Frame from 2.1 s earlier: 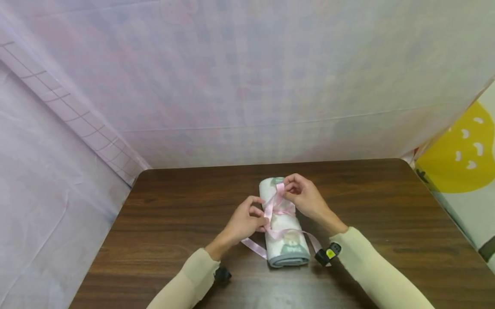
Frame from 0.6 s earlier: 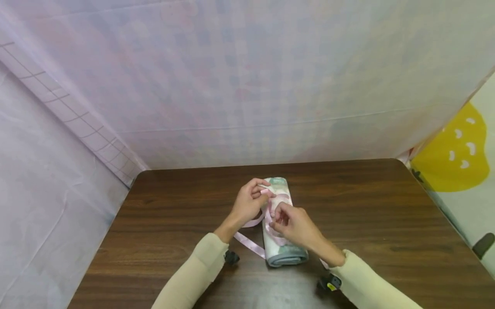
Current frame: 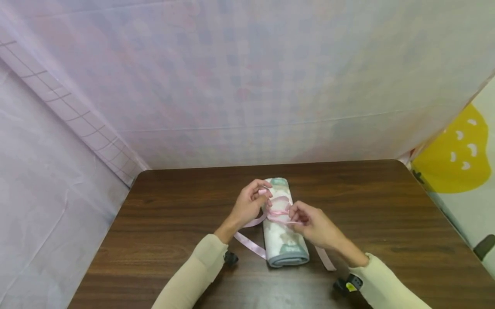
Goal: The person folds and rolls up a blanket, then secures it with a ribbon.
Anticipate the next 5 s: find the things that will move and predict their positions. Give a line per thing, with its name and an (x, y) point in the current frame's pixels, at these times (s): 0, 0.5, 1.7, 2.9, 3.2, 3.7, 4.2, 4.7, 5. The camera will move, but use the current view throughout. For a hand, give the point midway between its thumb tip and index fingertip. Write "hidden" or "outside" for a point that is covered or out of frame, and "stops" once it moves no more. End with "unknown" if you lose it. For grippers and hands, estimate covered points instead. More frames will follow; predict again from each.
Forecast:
left hand: (276, 191) (280, 199) (286, 210) (281, 203) (280, 203) (281, 203) (280, 203) (274, 200) (274, 198)
right hand: (296, 221) (319, 210) (295, 204) (287, 209) (289, 208) (286, 209) (288, 205) stops

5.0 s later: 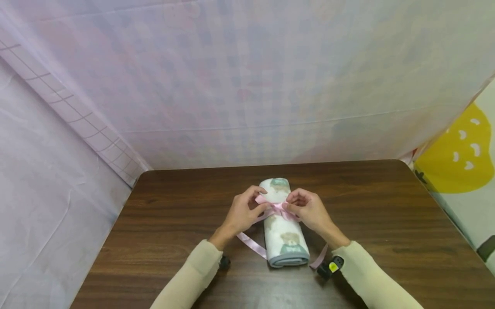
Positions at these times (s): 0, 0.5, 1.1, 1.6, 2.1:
left hand: (274, 198) (271, 193) (266, 191) (261, 195) unknown
right hand: (291, 203) (293, 202) (299, 195) (310, 195) unknown

